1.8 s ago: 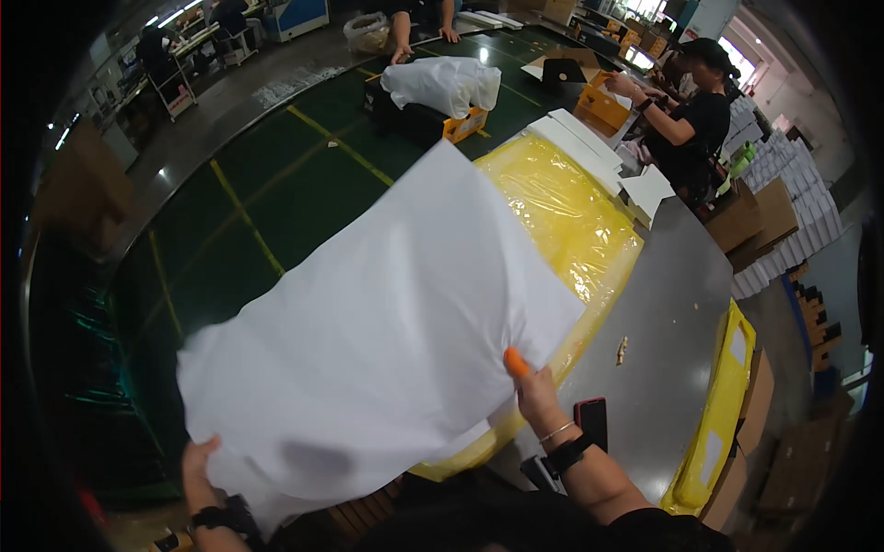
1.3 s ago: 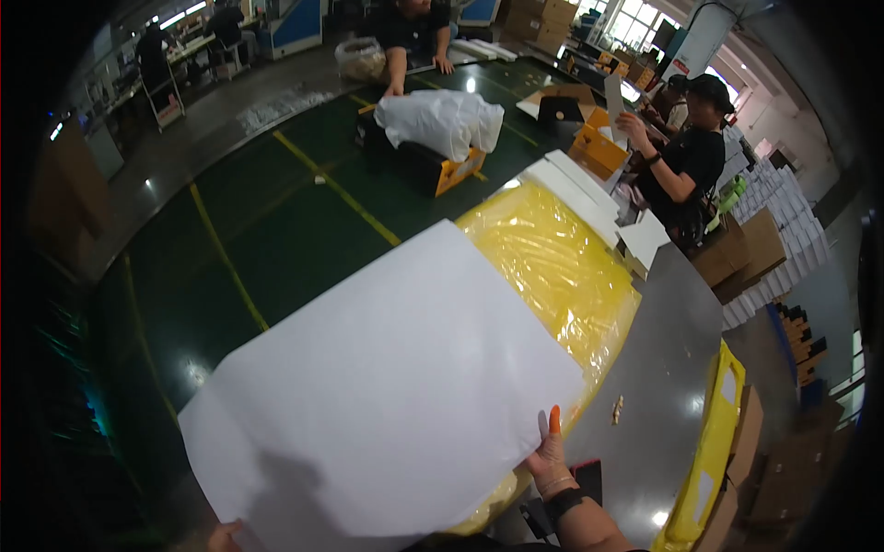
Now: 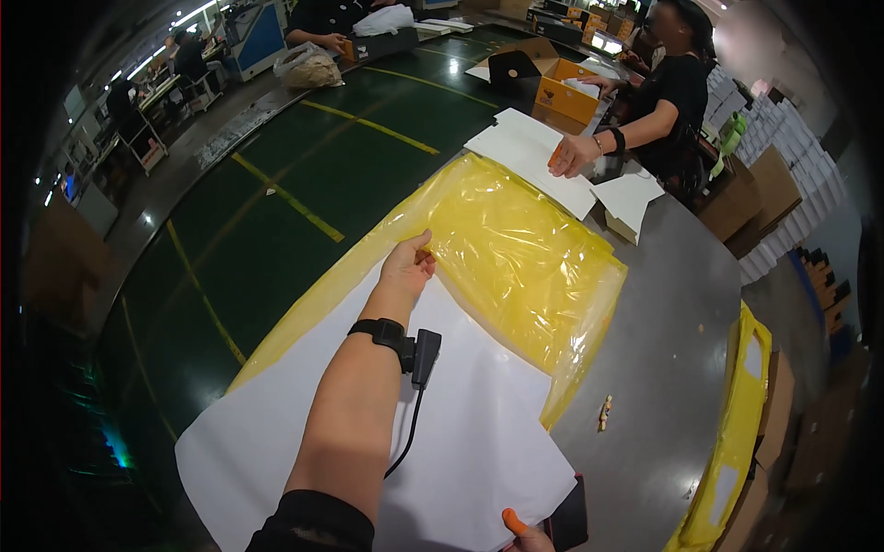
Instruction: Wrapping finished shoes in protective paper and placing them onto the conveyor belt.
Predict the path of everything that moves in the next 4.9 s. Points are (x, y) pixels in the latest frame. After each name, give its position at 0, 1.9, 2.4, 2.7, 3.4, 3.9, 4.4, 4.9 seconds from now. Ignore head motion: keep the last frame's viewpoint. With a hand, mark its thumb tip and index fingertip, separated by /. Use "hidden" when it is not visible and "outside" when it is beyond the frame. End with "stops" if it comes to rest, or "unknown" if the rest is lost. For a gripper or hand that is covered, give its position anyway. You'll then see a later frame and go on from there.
stack of white wrapping paper: (421, 435) (368, 415) (361, 448) (365, 455) (362, 511) (366, 470) (371, 440) (384, 396)
left hand: (429, 229)/(429, 234) (464, 359)/(464, 349) outside outside outside/(270, 541) (261, 542)/(257, 518) (262, 510)/(252, 471) (278, 442)/(284, 425)
right hand: (512, 509)/(494, 507) (542, 368)/(535, 366) (567, 344)/(553, 344) (562, 348)/(553, 343) (467, 540)/(437, 527) (473, 488)/(463, 476) (497, 431)/(490, 417) (508, 381)/(503, 371)

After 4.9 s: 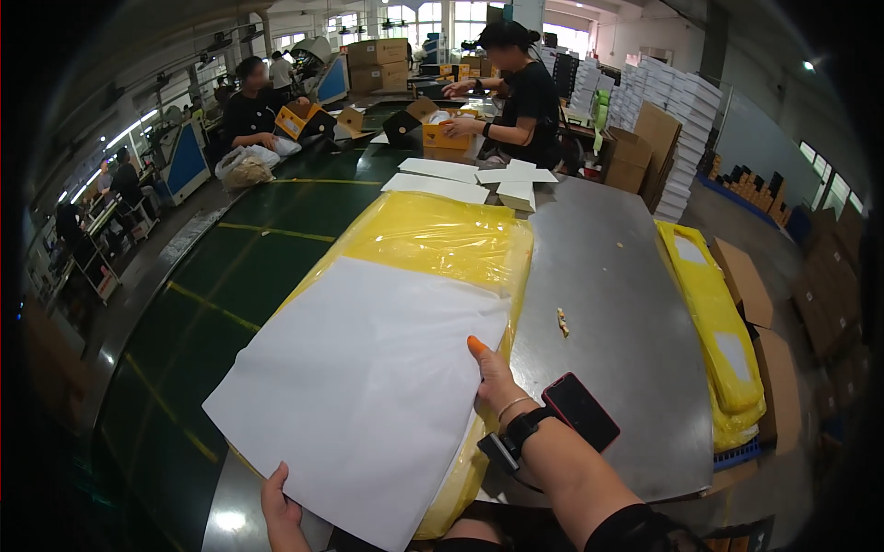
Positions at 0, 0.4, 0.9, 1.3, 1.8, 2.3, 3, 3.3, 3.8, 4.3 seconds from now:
stack of white wrapping paper: (366, 386) (371, 385) (382, 390) (376, 404) (370, 405) (365, 420) (371, 419) (355, 425) (358, 405) (353, 376)
left hand: (280, 463)/(284, 452) (290, 484)/(287, 469) (325, 477)/(318, 466) (326, 472)/(329, 466) (312, 444)/(314, 438) (409, 530)/(391, 488) (402, 526)/(408, 523) (401, 532)/(408, 528) (384, 535)/(376, 528) (256, 479)/(258, 468)
right hand: (468, 341)/(462, 340) (474, 356)/(477, 345) (489, 338)/(486, 336) (461, 417)/(457, 415) (477, 410)/(476, 400) (431, 456)/(420, 442) (435, 500)/(482, 482) (427, 481)/(464, 448) (402, 513)/(370, 477) (406, 515)/(375, 482)

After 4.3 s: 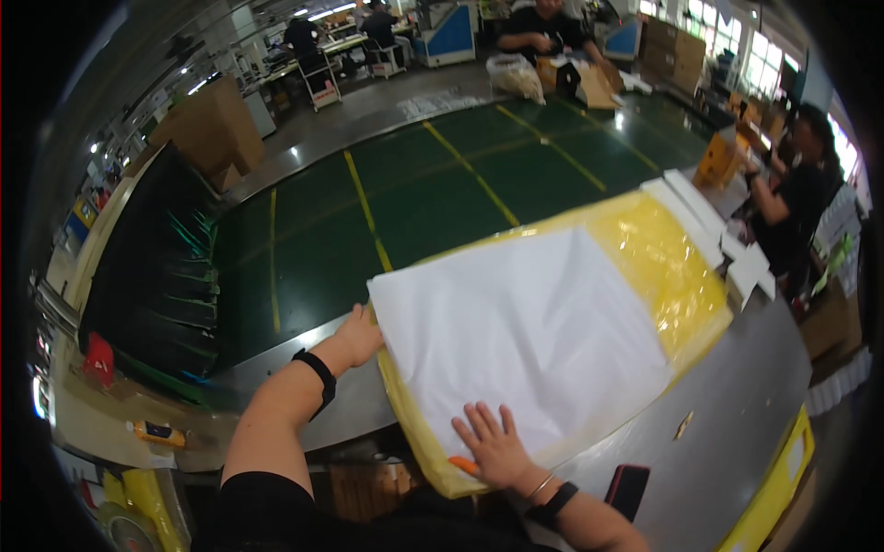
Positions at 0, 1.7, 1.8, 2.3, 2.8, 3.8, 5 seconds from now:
stack of white wrapping paper: (518, 338) (520, 334) (514, 337) (517, 349) (543, 339) (528, 347) (528, 347)
left hand: (371, 344)/(380, 336) (367, 307)/(376, 305) (370, 305)/(386, 295) (416, 380)/(436, 335) (405, 378)/(430, 333) (396, 374)/(393, 360) (473, 424)/(493, 388)
right hand: (454, 459)/(458, 421) (390, 337)/(385, 311) (385, 328)/(384, 304) (596, 355)/(631, 347) (626, 344)/(655, 346) (498, 474)/(525, 457) (455, 484)/(466, 477)

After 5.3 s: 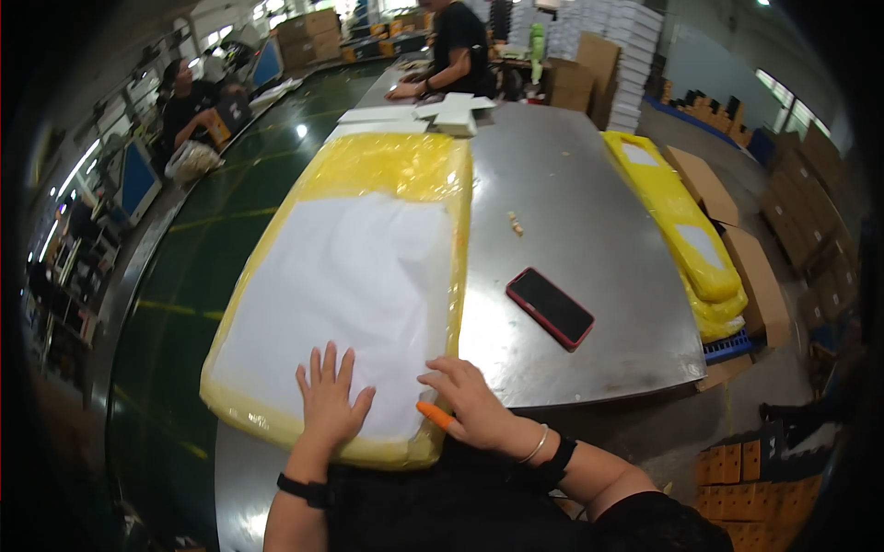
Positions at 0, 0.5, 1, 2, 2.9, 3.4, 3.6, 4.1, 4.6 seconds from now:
gray sneaker with white stripes: hidden hidden hidden hidden (123, 500) (120, 491) (124, 516) (198, 264) (248, 253)
white wrapping paper sheet: hidden hidden hidden hidden hidden hidden (304, 331) (335, 318) (325, 262)
left hand: (370, 393)/(348, 354) (363, 398)/(340, 361) (377, 398)/(352, 361) (371, 402)/(347, 362) (381, 381)/(362, 353) (152, 500)/(147, 507) (142, 540)/(132, 541) (202, 345)/(187, 321) (246, 239)/(240, 215)
right hand: (427, 406)/(425, 378) (445, 377)/(448, 357) (452, 382)/(457, 362) (451, 370)/(456, 355) (393, 389)/(393, 360) (412, 377)/(401, 351) (401, 409)/(387, 377) (384, 380)/(390, 372) (318, 186)/(326, 184)

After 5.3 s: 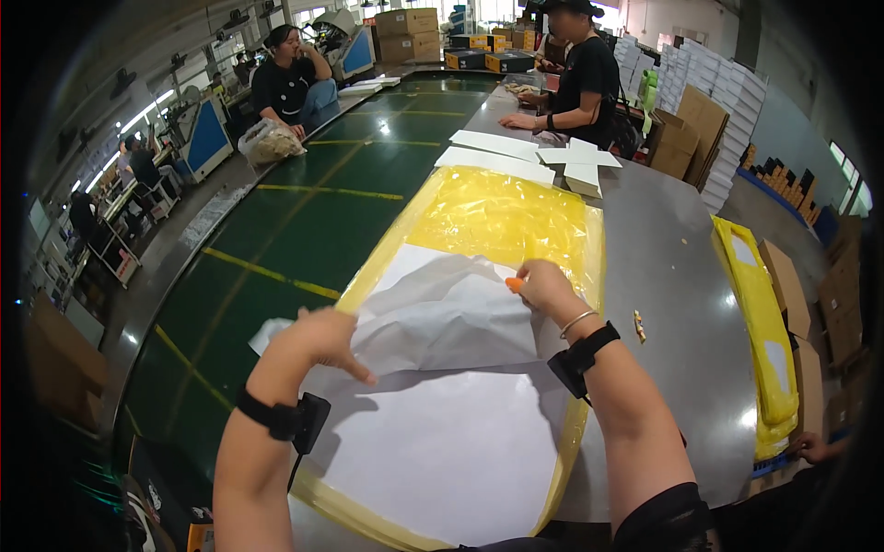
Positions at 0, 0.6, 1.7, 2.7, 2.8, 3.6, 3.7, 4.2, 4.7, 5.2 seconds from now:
gray sneaker with white stripes: (435, 331) (356, 354) (389, 462) (185, 403) (151, 431) stops
gray sneaker with white stripes: (145, 524) (145, 524) (145, 524) (145, 524) (145, 524) (110, 339) (262, 296) (333, 318) (396, 336) (430, 344)
white wrapping paper sheet: (428, 317) (372, 345) (422, 447) (201, 392) (161, 424) (156, 434) stops
white wrapping paper sheet: hidden hidden hidden (422, 391) (422, 391) (422, 391) (434, 393) (403, 315) (385, 339) (428, 347)
left hand: (366, 387)/(350, 332) (352, 379)/(354, 371) (372, 478)/(396, 453) (212, 433)/(197, 393) (154, 432)/(163, 415) (122, 405)/(114, 385) (211, 386)/(201, 358) (435, 421)/(438, 380) (421, 401)/(399, 358) (419, 323)/(398, 321)
right hand: (507, 287)/(520, 292) (458, 367)/(444, 315) (523, 377)/(501, 345) (422, 350)/(416, 345) (421, 368)/(419, 366) (494, 494)/(498, 477) (490, 507)/(493, 492) (447, 226)/(456, 218) (465, 360)/(452, 310) (435, 344)/(449, 311)

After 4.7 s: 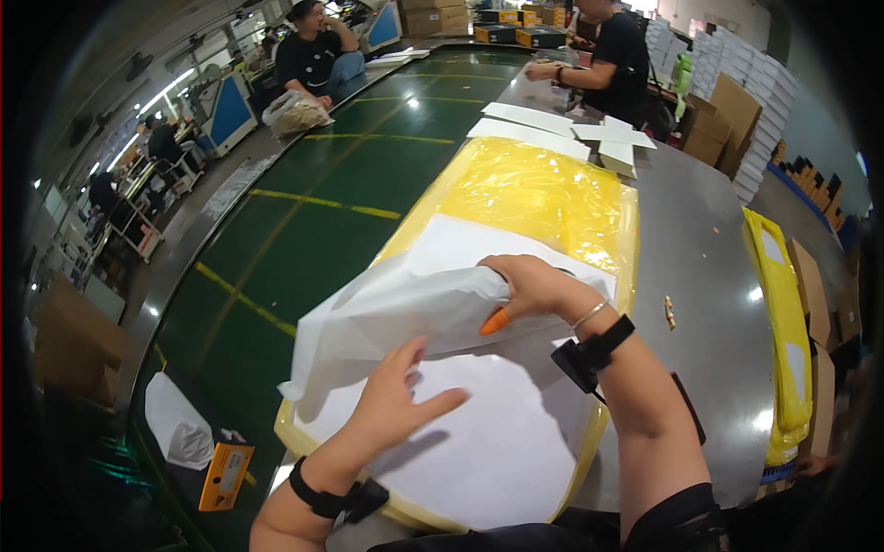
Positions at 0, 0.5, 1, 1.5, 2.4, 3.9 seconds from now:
gray sneaker with white stripes: (421, 310) (455, 321) (458, 388) (459, 361) (144, 437) (207, 352)
white wrapping paper sheet: (407, 315) (451, 323) (465, 381) (460, 360) (149, 433) (207, 352)
left hand: (446, 379)/(423, 334) (445, 298)/(422, 295) (396, 409)/(420, 372) (431, 410)/(452, 306) (122, 449)/(137, 425) outside
right hand: (491, 337)/(480, 285) (461, 320)/(476, 286) (598, 308)/(554, 298) (494, 285)/(511, 271) (461, 400)/(454, 397) (447, 392)/(452, 380)

